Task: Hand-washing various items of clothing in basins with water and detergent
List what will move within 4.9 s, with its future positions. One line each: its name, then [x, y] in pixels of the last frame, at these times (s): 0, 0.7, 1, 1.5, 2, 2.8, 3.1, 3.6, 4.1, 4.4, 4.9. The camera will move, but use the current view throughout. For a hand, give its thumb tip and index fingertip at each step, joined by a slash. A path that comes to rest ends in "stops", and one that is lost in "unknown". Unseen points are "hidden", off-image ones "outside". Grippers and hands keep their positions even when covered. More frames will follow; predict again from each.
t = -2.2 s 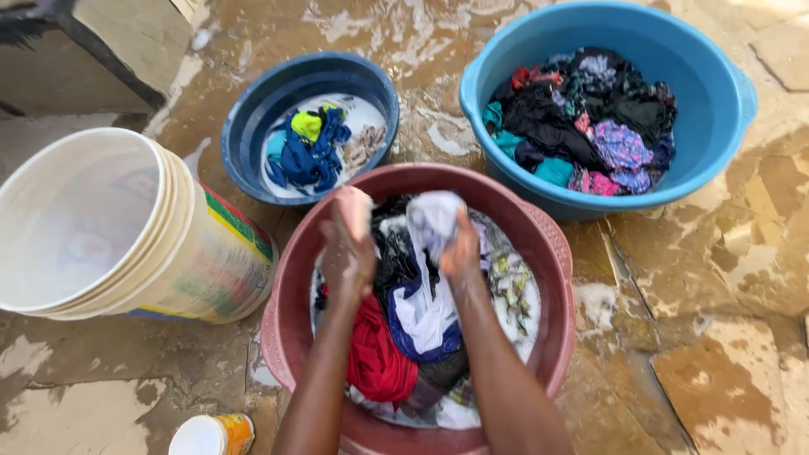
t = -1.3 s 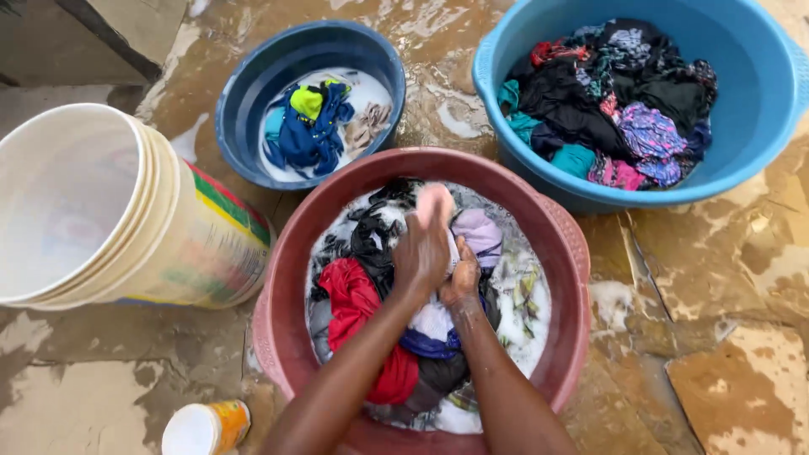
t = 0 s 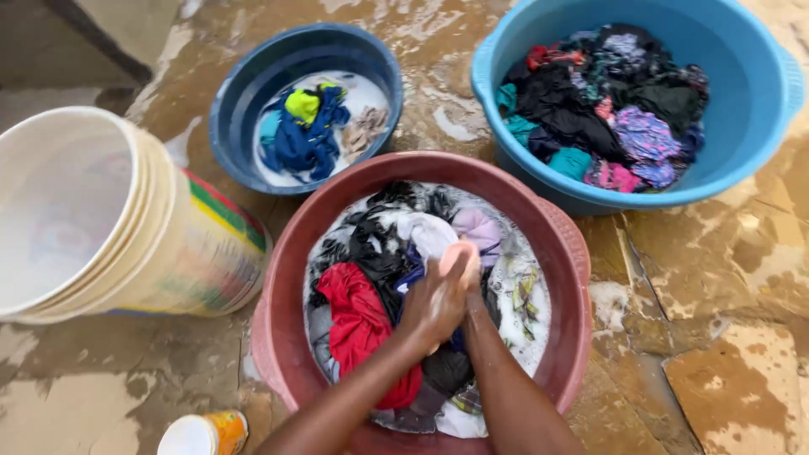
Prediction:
pink scrubbing brush: [458, 263] [436, 223] [428, 208] [328, 270] stops
white, navy and black garment: [436, 249] [455, 289] [452, 277] [462, 220] [457, 216] [449, 208] [455, 238] [459, 239] [462, 234] [470, 227] [458, 236]
left hand: [462, 260]/[444, 239] [442, 236]/[448, 219] [426, 225]/[424, 204] [438, 219]/[409, 168] [426, 149]/[426, 127] [355, 185]/[347, 174] [415, 227]/[409, 196] [426, 231]/[434, 218] [441, 230]/[448, 228] [433, 235]/[430, 237] [431, 234]/[429, 226]
right hand: [437, 245]/[462, 228] [479, 234]/[484, 217] [477, 222]/[475, 217] [449, 131]/[448, 123] [501, 179]/[517, 171] [537, 161]/[536, 173] [488, 199]/[492, 210] [492, 252]/[490, 238] [491, 256]/[485, 243] [511, 202]/[503, 194] [489, 243]/[488, 224]

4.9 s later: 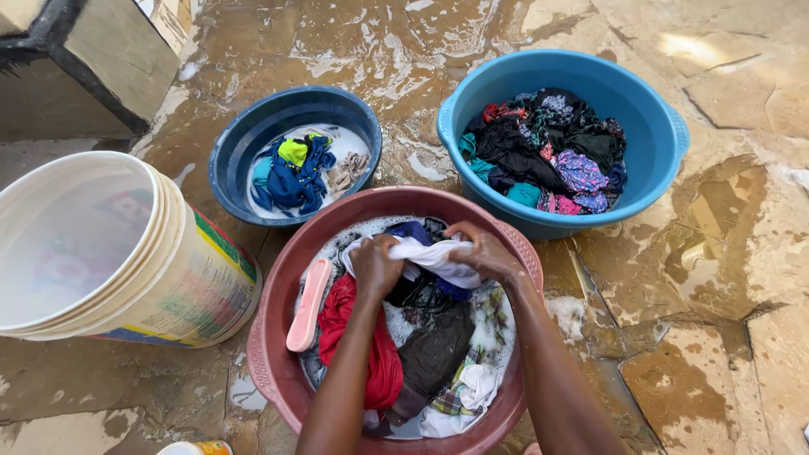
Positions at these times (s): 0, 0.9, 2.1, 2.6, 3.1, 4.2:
white, navy and black garment: [425, 257] [414, 266] [419, 255] [438, 254] [416, 250] [405, 276]
left hand: [401, 257]/[399, 250] [428, 218]/[419, 237] [406, 234]/[402, 219] [417, 228]/[406, 223] [409, 232]/[402, 244] [405, 217]/[393, 237]
right hand: [450, 259]/[450, 244] [433, 231]/[424, 238] [435, 253]/[434, 240] [437, 257]/[417, 272] [425, 240]/[409, 239] [417, 256]/[416, 247]

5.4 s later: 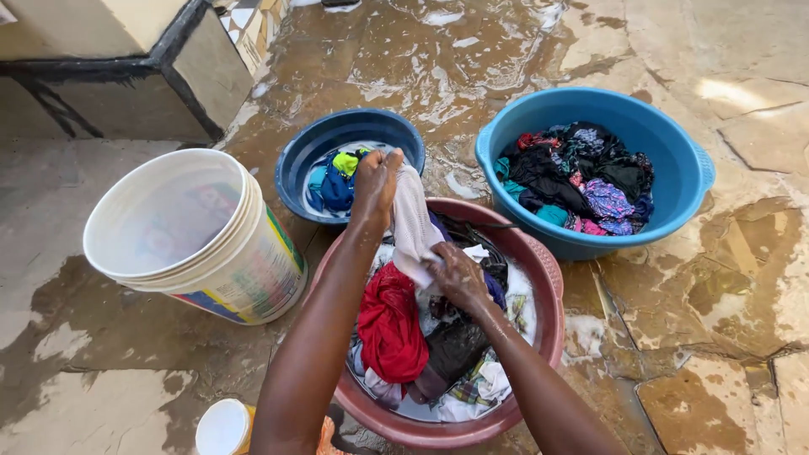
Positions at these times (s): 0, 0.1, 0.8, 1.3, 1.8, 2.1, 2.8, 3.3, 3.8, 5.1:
white, navy and black garment: [417, 230] [414, 229] [452, 267] [450, 226] [437, 263] [442, 262] [440, 242] [429, 284] [449, 282] [455, 210]
left hand: [399, 157]/[395, 172] [388, 154]/[386, 168] [450, 247]/[443, 250] [363, 155]/[372, 164] [356, 232]/[357, 220] [430, 257]/[436, 250] [419, 177]/[418, 181] [397, 235]/[389, 242] [426, 239]/[424, 240] [331, 167]/[336, 173]
right hand: [423, 260]/[432, 253] [438, 239]/[440, 245] [472, 222]/[462, 228] [549, 179]/[534, 206] [518, 221]/[522, 226] [444, 275]/[450, 273] [476, 221]/[475, 218] [459, 264]/[464, 276] [457, 284]/[464, 281] [568, 178]/[577, 164]

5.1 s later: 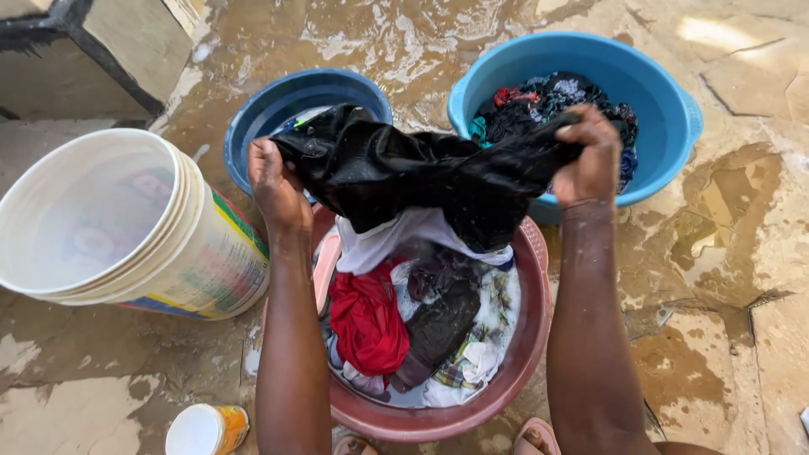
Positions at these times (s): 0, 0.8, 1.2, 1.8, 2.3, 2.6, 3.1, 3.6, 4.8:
white, navy and black garment: [423, 187] [434, 259] [424, 257] [438, 194] [429, 225] [414, 234] [426, 278] [425, 266] [480, 161]
left hand: [274, 147]/[281, 153] [419, 270]/[429, 256] [416, 277]/[415, 283] [413, 149]/[424, 128] [429, 167]/[424, 134] [441, 172]/[444, 128] [426, 208]/[445, 211] [415, 246]/[404, 238] [473, 215]/[446, 178]
right hand: [549, 141]/[559, 124] [449, 262]/[454, 240] [449, 274]/[460, 259] [491, 117]/[465, 126] [436, 189]/[453, 138] [398, 228]/[404, 195] [409, 255]/[403, 244] [409, 246]/[415, 220] [431, 209]/[452, 176]

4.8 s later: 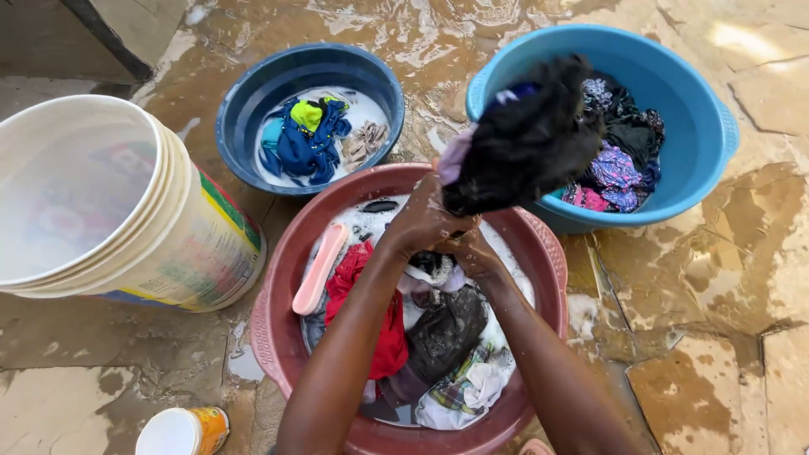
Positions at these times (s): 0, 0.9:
white, navy and black garment: [506, 158] [551, 189]
left hand: [493, 219]/[464, 174] [429, 213]/[452, 208]
right hand: [445, 208]/[470, 172] [469, 180]/[486, 171]

